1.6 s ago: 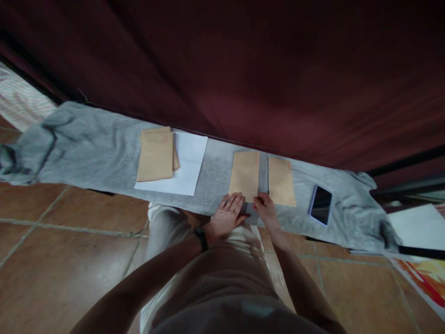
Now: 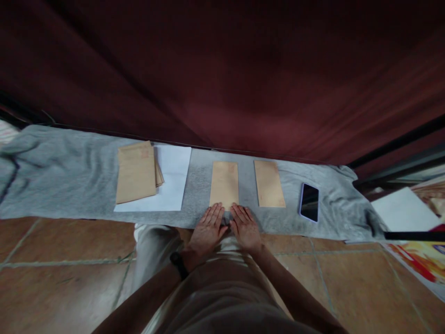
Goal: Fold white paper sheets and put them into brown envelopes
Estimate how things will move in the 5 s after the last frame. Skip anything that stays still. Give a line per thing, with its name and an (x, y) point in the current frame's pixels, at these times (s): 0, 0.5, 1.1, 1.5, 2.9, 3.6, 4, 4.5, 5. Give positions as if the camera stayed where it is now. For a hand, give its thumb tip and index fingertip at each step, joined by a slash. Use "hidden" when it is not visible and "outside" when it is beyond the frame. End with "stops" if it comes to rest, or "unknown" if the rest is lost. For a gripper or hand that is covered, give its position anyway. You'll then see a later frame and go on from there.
brown envelope: (225, 186) (225, 184) (225, 186) (225, 185) (224, 187) (229, 179) (241, 182) (232, 188) (229, 186)
left hand: (225, 226)/(224, 209) (218, 226)/(218, 209) (219, 222)/(220, 209) (226, 228)/(227, 213) (220, 219)/(220, 210) (225, 201)/(223, 191) (231, 203)/(227, 194) (222, 209)/(220, 196) (218, 207)/(221, 196)
right hand: (232, 222)/(229, 209) (222, 224)/(221, 210) (228, 226)/(229, 210) (230, 227)/(229, 211) (229, 225)/(224, 212) (231, 209)/(228, 204) (241, 205)/(241, 207) (241, 209)/(233, 216) (239, 213)/(233, 213)

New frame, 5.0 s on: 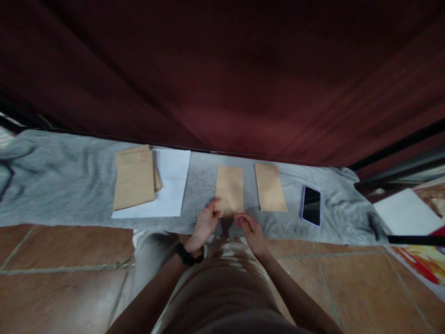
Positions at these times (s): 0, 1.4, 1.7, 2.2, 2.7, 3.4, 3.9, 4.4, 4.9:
left hand: (218, 212)/(221, 201) (241, 187)/(242, 177) (236, 201)/(241, 192) (231, 237)/(232, 215) (236, 240)/(235, 217) (237, 236)/(236, 219) (233, 241)/(234, 219) (223, 240)/(225, 218) (223, 240)/(224, 218)
right hand: (240, 218)/(233, 218) (231, 226)/(228, 210) (230, 226)/(227, 214) (238, 222)/(230, 213) (234, 190)/(234, 180) (237, 210)/(236, 196) (239, 231)/(233, 217) (242, 231)/(236, 218) (234, 233)/(230, 218)

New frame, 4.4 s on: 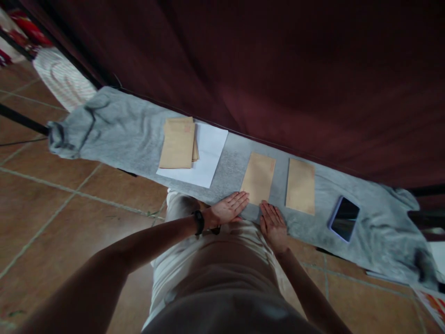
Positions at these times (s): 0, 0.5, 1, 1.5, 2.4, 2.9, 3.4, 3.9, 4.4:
brown envelope: (258, 179) (258, 179) (258, 179) (259, 179) (252, 163) (259, 177) stops
left hand: (243, 220)/(249, 202) (243, 220)/(248, 202) (240, 218)/(247, 201) (247, 209)/(248, 199) (254, 181)/(252, 183) (258, 204)/(256, 211) (255, 218)/(258, 201) (245, 214)/(246, 195) (242, 198)/(245, 189)
right hand: (262, 218)/(260, 205) (255, 217)/(254, 203) (261, 220)/(261, 205) (268, 209)/(265, 199) (267, 191)/(258, 191) unknown

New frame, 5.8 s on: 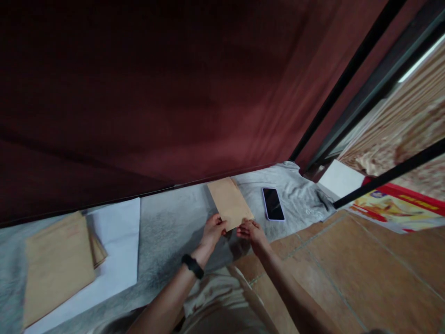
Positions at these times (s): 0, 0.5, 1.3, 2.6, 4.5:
brown envelope: (58, 267) (58, 267) (58, 267) (58, 267) (30, 278)
left hand: (229, 223)/(228, 219) (230, 220)/(226, 218) (228, 223)/(226, 214) (233, 235)/(235, 229) (17, 315)/outside

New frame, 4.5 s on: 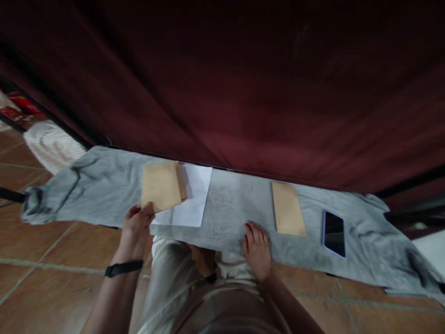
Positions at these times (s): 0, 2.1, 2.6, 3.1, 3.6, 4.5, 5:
brown envelope: (161, 187) (148, 191) stops
white paper sheet: (188, 199) (192, 192) (238, 210) stops
left hand: (153, 204)/(142, 209) (167, 207)/(172, 197) (201, 216)/(202, 204) (239, 215)/(241, 203) (229, 211)/(223, 198) (222, 204)/(219, 196) (224, 201)/(220, 200)
right hand: (247, 239)/(243, 227) (212, 202)/(210, 208) (258, 222)/(256, 222) (246, 212)/(247, 201) (248, 209)/(253, 198) (247, 220)/(248, 208) (260, 211)/(260, 205)

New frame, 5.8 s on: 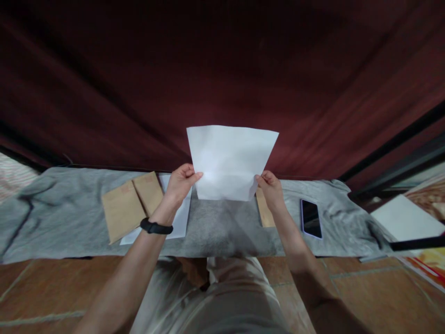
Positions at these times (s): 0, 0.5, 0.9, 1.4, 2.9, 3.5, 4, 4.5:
white paper sheet: (229, 169) (221, 198) (222, 222) (226, 221) (224, 205) stops
left hand: (206, 175)/(197, 176) (197, 200)/(201, 198) (197, 229)/(210, 220) (195, 248)/(213, 235) (209, 204)/(206, 211) (208, 205)/(204, 212) (207, 204)/(205, 207) (206, 205)/(203, 205)
right hand: (256, 177)/(257, 179) (249, 204)/(246, 200) (248, 237)/(237, 228) (243, 257)/(237, 237) (244, 206)/(245, 213) (242, 204)/(245, 209) (244, 204)/(248, 203) (230, 204)/(232, 194)

